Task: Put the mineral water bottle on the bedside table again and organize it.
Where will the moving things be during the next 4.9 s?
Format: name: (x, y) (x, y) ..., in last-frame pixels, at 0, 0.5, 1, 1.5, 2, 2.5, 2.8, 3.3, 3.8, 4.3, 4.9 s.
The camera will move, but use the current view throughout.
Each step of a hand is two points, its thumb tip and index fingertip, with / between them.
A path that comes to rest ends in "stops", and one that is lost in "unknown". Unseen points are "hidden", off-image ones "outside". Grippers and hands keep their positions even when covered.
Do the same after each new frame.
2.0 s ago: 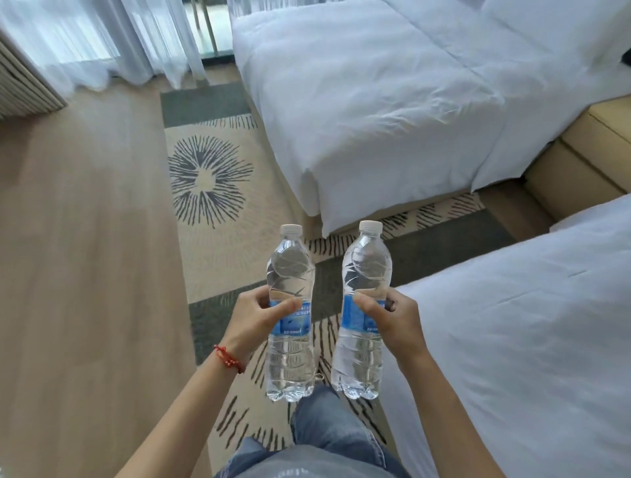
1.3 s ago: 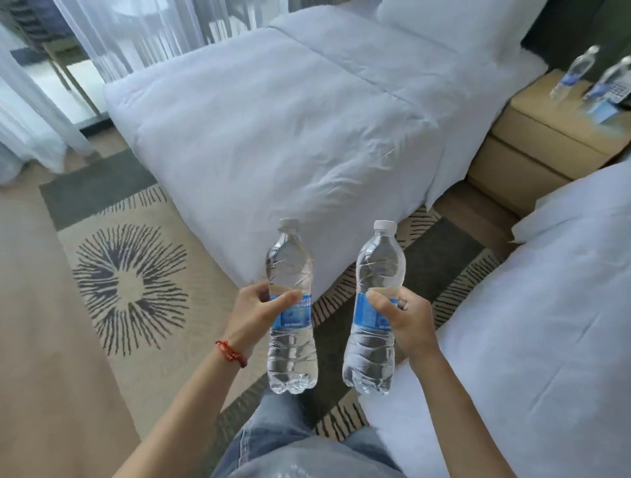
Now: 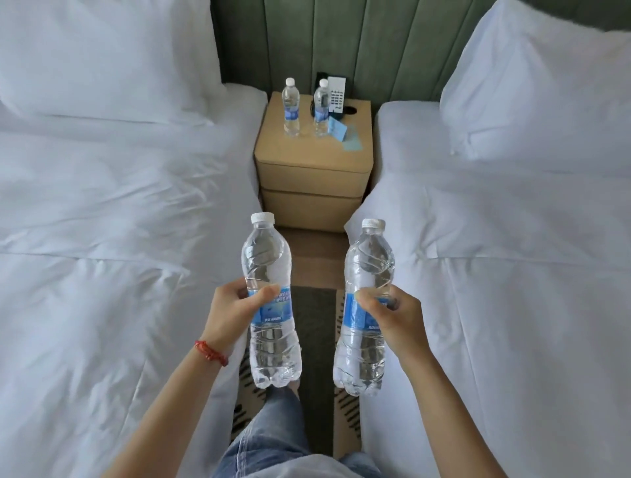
clear water bottle with blue label: (270, 304) (270, 139) (282, 88) (277, 93) (277, 106) (281, 115) (285, 117) stops
clear water bottle with blue label: (365, 309) (339, 147) (332, 91) (323, 95) (326, 112) (326, 124) (325, 129) (323, 121) stops
left hand: (276, 284)/(277, 288) (280, 130)/(276, 139) (289, 88)/(284, 84) (281, 98)/(278, 91) (285, 108)/(277, 111) (288, 123)/(281, 116) (290, 127)/(283, 116) (290, 129)/(282, 121) (288, 98)/(281, 91) (287, 72)/(285, 65) (294, 88)/(293, 83)
right hand: (355, 292)/(365, 295) (332, 139)/(338, 143) (325, 89)/(330, 88) (315, 98)/(325, 93) (316, 114)/(328, 115) (315, 126)/(329, 127) (315, 133)/(329, 129) (314, 125)/(327, 122) (322, 98)/(330, 97) (323, 76)/(330, 74) (319, 89)/(325, 85)

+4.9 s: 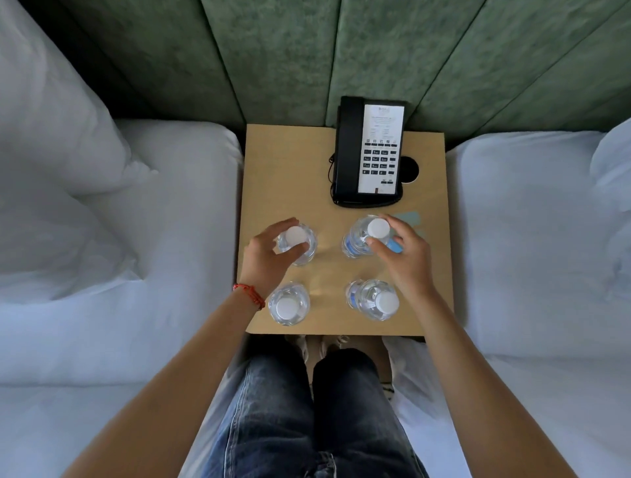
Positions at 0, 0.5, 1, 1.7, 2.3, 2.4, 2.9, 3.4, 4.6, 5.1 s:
clear water bottle with blue label: (298, 243) (293, 236) (268, 182) (271, 133) (273, 129) stops
clear water bottle with blue label: (365, 238) (362, 231) (327, 182) (314, 132) (311, 127) stops
left hand: (305, 245)/(300, 221) (300, 228)/(289, 208) (268, 168)/(259, 147) (272, 113)/(264, 97) (275, 111)/(269, 93) (275, 112)/(268, 94) (274, 107)/(263, 87) (273, 106)/(266, 83) (275, 113)/(264, 95) (268, 151)/(258, 136)
right hand: (367, 237)/(377, 216) (363, 226)/(370, 206) (327, 169)/(334, 152) (308, 113)/(317, 101) (302, 110)/(311, 94) (303, 110)/(312, 94) (299, 104)/(315, 88) (304, 108)/(313, 87) (295, 109)/(310, 99) (315, 144)/(326, 121)

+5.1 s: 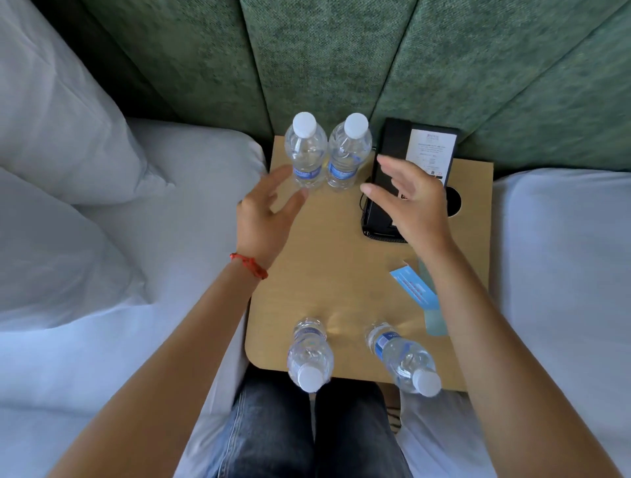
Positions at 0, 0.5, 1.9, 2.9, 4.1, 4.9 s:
clear water bottle with blue label: (311, 355) (311, 355) (305, 332) (300, 195) (294, 195) (293, 198)
clear water bottle with blue label: (402, 358) (402, 358) (388, 338) (351, 194) (349, 199) (350, 200)
left hand: (303, 190)/(293, 170) (307, 327)/(311, 315) (308, 341)/(294, 310) (305, 187)/(297, 165) (305, 187)/(288, 157) (298, 190)/(290, 161)
right hand: (361, 188)/(374, 159) (407, 317)/(408, 290) (391, 347)/(405, 321) (352, 184)/(362, 168) (348, 190)/(364, 174) (351, 191)/(367, 171)

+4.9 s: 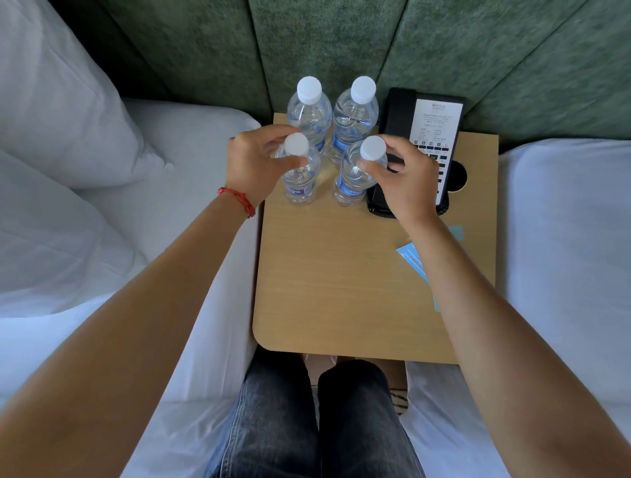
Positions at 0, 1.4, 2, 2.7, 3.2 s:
left hand: (305, 160)/(296, 130) (315, 155)/(305, 127) (313, 156)/(303, 126) (302, 166)/(288, 143) (329, 145)/(303, 102)
right hand: (360, 160)/(375, 139) (349, 155)/(358, 133) (350, 156)/(359, 133) (372, 162)/(387, 141) (446, 117)/(461, 72)

